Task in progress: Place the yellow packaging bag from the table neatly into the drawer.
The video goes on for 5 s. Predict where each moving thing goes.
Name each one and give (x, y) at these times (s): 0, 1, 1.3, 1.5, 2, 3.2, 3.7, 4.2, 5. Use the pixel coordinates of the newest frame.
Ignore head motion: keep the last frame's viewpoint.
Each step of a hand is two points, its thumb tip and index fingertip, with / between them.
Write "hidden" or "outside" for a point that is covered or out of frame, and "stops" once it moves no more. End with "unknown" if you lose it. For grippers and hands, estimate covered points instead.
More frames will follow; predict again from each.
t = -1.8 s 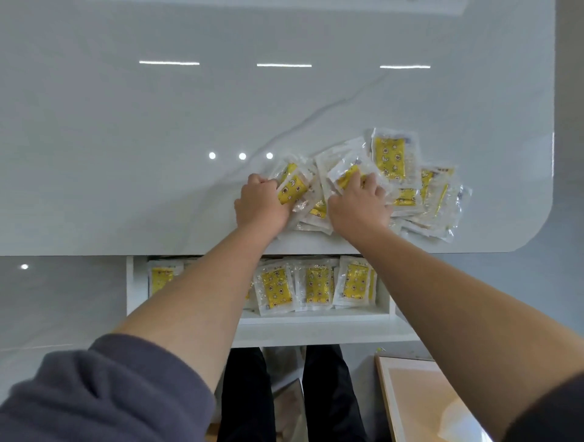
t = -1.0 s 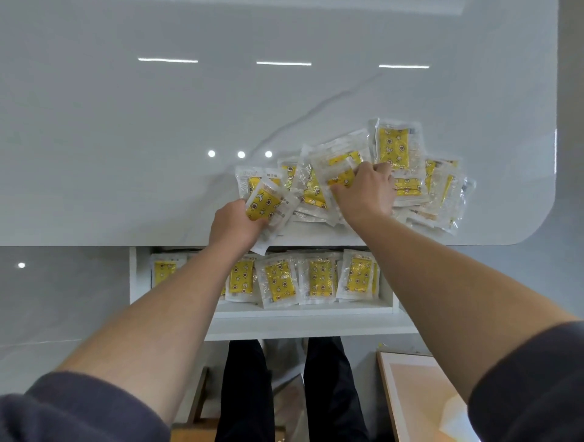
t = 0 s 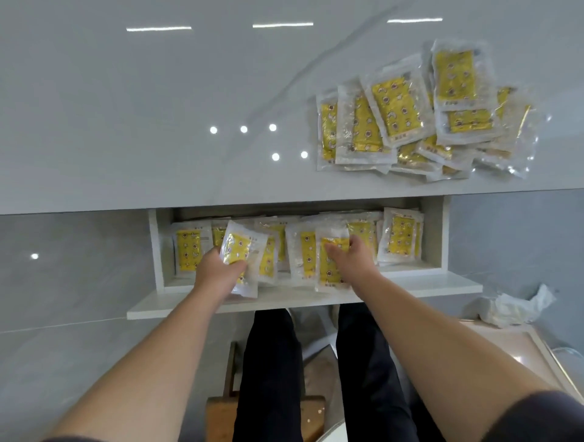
bunch of yellow packets: (246, 255) (207, 248) (209, 246) (204, 247) (212, 248) hidden hidden hidden hidden
bunch of yellow packets: (325, 257) (292, 243) (290, 245) (290, 244) (310, 245) stops
bunch of yellow packets: (358, 125) (358, 125) (358, 125) (358, 125) (358, 125) (337, 124) (327, 136) (305, 160) (282, 196)
bunch of yellow packets: (459, 76) (459, 76) (459, 76) (459, 76) (459, 76) (459, 70) (459, 66) (389, 84) (363, 102)
left hand: (243, 259)/(237, 257) (198, 249)/(189, 225) (239, 238)/(245, 213) (218, 239)/(224, 221) (232, 254)/(244, 219) (341, 130)/(308, 136) (332, 144)/(305, 139) (306, 168)/(274, 162) (283, 204)/(258, 196)
right hand: (327, 241)/(347, 235) (304, 245)/(299, 210) (288, 239)/(286, 211) (294, 236)/(291, 209) (321, 246)/(314, 214) (446, 91)/(470, 74) (473, 66)/(469, 41) (375, 102)/(403, 66) (370, 122)/(381, 121)

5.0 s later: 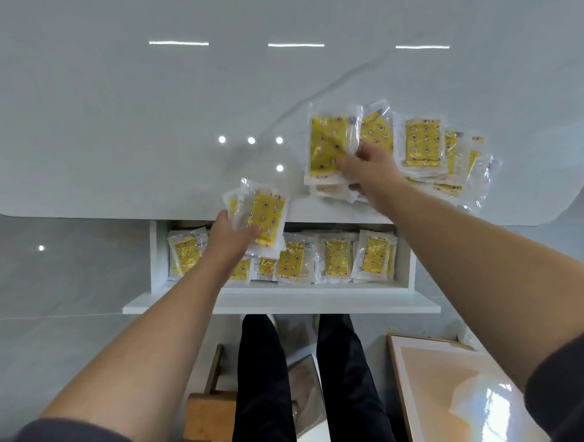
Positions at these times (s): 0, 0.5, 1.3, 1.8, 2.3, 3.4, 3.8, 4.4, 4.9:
bunch of yellow packets: (261, 218) (281, 259) (287, 258) (281, 257) (283, 259) (269, 259) (287, 259) hidden hidden
bunch of yellow packets: (330, 146) (339, 253) (336, 258) (338, 258) (338, 258) (327, 261) stops
bunch of yellow packets: (372, 132) (372, 132) (372, 132) (372, 132) (372, 132) (372, 132) (372, 132) (354, 139) (323, 154)
bunch of yellow packets: (423, 144) (423, 144) (423, 144) (423, 144) (423, 144) (423, 144) (423, 144) (416, 138) (400, 147)
left hand: (261, 224)/(242, 215) (279, 260)/(252, 249) (282, 261)/(260, 253) (278, 258)/(258, 254) (284, 261)/(267, 258) (259, 254)/(258, 231) (297, 239)/(300, 243) (383, 144)/(327, 133) (343, 159)/(316, 159)
right hand: (338, 162)/(345, 162) (343, 264)/(346, 261) (337, 260)/(344, 229) (333, 267)/(333, 225) (322, 251)/(314, 232) (315, 255)/(305, 231) (334, 243)/(327, 243) (429, 148)/(470, 148) (421, 148)/(443, 130)

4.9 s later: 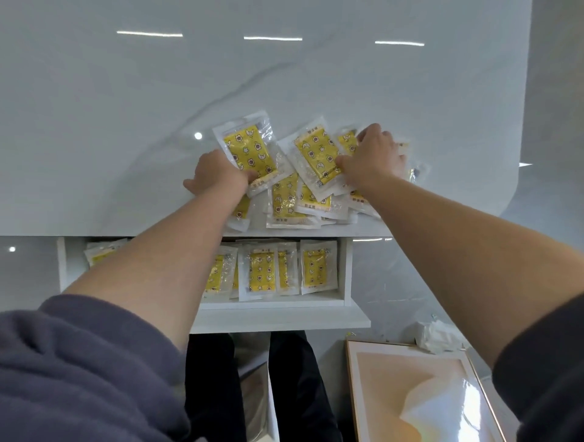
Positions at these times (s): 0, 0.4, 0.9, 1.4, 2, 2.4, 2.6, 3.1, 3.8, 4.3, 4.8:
bunch of yellow packets: (249, 159) (234, 165) (196, 220) (111, 284) (73, 275) (95, 276) (107, 279) (108, 281) (116, 271) (129, 272) (130, 273)
bunch of yellow packets: (318, 155) (310, 142) (310, 137) (182, 272) (153, 265) (214, 271) (201, 275) (199, 279) (208, 268) (207, 274) hidden
left hand: (258, 168)/(229, 167) (238, 173)/(229, 162) (198, 224)/(193, 208) (115, 288)/(103, 277) (70, 277)/(54, 268) (87, 274)/(82, 263) (99, 278)/(98, 263) (92, 262)/(101, 254) (111, 279)/(115, 234) (132, 268)/(132, 239) (221, 239)/(212, 236)
right hand: (340, 155)/(364, 137) (314, 159)/(344, 115) (302, 158)/(312, 153) (178, 287)/(186, 272) (157, 272)/(159, 274) (224, 288)/(237, 297) (166, 285)/(187, 265) (181, 253)/(182, 254) (167, 275)/(163, 239) (202, 275)/(206, 241) (278, 257)/(273, 255)

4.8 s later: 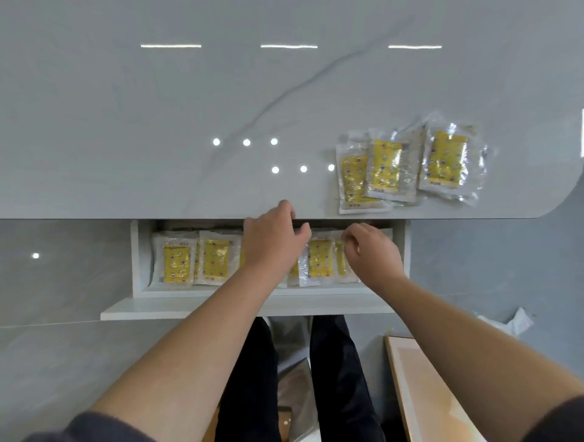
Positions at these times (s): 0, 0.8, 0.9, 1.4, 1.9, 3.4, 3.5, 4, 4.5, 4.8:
bunch of yellow packets: (381, 169) (384, 163) (385, 162) (370, 174) (367, 185) (345, 184) (347, 185) (338, 194) (334, 170) (309, 263)
bunch of yellow packets: (448, 159) (442, 158) (442, 159) (460, 171) (461, 181) (440, 187) (434, 186) (449, 174) (407, 215) (378, 264)
left hand: (303, 218)/(292, 216) (381, 171)/(334, 160) (378, 171)/(336, 160) (362, 180)/(335, 168) (361, 194)/(349, 187) (348, 192)/(336, 191) (350, 193)/(339, 191) (344, 199)/(334, 196) (340, 174)/(331, 169) (314, 257)/(293, 260)
right hand: (351, 238)/(344, 237) (432, 157)/(473, 154) (434, 158)/(475, 153) (452, 169)/(477, 167) (466, 181)/(475, 180) (450, 195)/(453, 182) (447, 196)/(450, 182) (458, 178)/(450, 170) (422, 227)/(415, 211) (391, 273)/(389, 266)

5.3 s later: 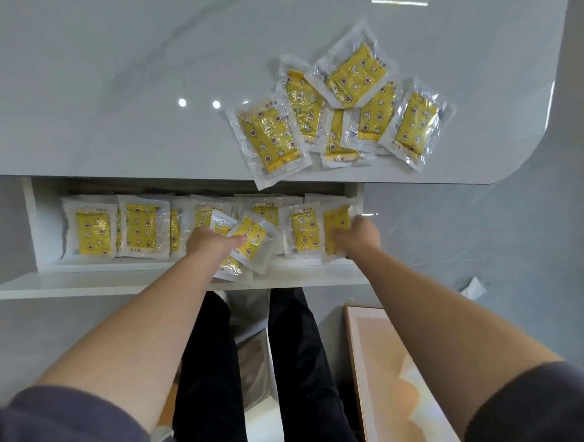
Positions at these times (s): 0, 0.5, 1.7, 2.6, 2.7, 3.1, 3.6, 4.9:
bunch of yellow packets: (245, 242) (252, 233) (214, 230) (262, 229) (262, 229) (262, 229) (262, 229) hidden
bunch of yellow packets: (276, 130) (276, 130) (276, 130) (276, 130) (276, 127) (286, 121) (293, 120) (143, 242)
bunch of yellow packets: (355, 74) (355, 74) (355, 74) (355, 74) (355, 74) (355, 71) (425, 118) (213, 222)
left hand: (248, 233)/(210, 231) (248, 223)/(218, 220) (212, 234)/(218, 189) (286, 165)/(239, 146) (297, 153)/(234, 137) (306, 135)/(258, 97) (305, 112)/(279, 106) (134, 226)/(125, 208)
right hand: (341, 233)/(344, 233) (265, 226)/(274, 226) (270, 243)/(254, 189) (337, 159)/(339, 157) (353, 125)/(369, 115) (341, 71)/(366, 91) (417, 119)/(430, 135) (216, 218)/(238, 211)

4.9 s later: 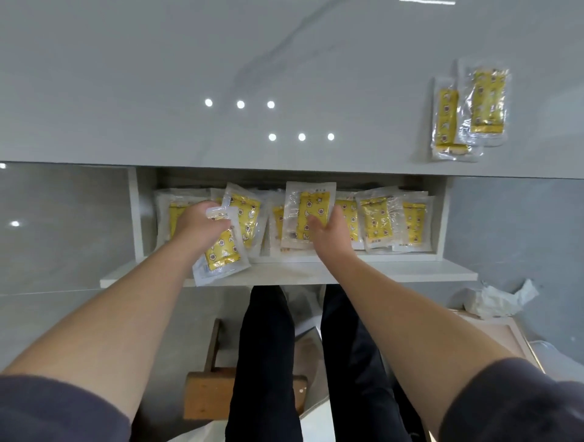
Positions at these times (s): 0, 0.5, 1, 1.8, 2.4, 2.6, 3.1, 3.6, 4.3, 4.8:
bunch of yellow packets: (228, 235) (185, 234) (178, 220) (182, 218) (182, 218) (182, 218) (182, 218) (182, 218) hidden hidden
bunch of yellow packets: (310, 215) (283, 210) (261, 216) hidden hidden hidden hidden hidden hidden hidden
yellow packet in clear wrapper: (451, 121) (451, 121) (451, 121) (451, 121) (453, 128) (427, 154) (251, 218) (208, 223) (202, 217) (216, 222)
yellow packet in clear wrapper: (486, 101) (486, 101) (486, 101) (486, 101) (494, 99) (472, 135) (338, 229) (292, 220) (286, 222) (287, 230)
left hand: (230, 219)/(217, 201) (186, 223)/(178, 216) (156, 205)/(174, 199) (355, 154)/(358, 151) (443, 128)/(436, 133) (419, 156)/(408, 163) (240, 222)/(233, 228) (194, 222)/(185, 230) (214, 216)/(215, 180) (220, 216)/(227, 183)
right hand: (314, 212)/(329, 205) (289, 214)/(295, 208) (235, 228)/(241, 233) (451, 161)/(455, 156) (469, 117)/(479, 122) (470, 149)/(473, 161) (354, 235)/(355, 242) (307, 241)/(308, 240) (276, 222)/(281, 180) (253, 215)/(253, 183)

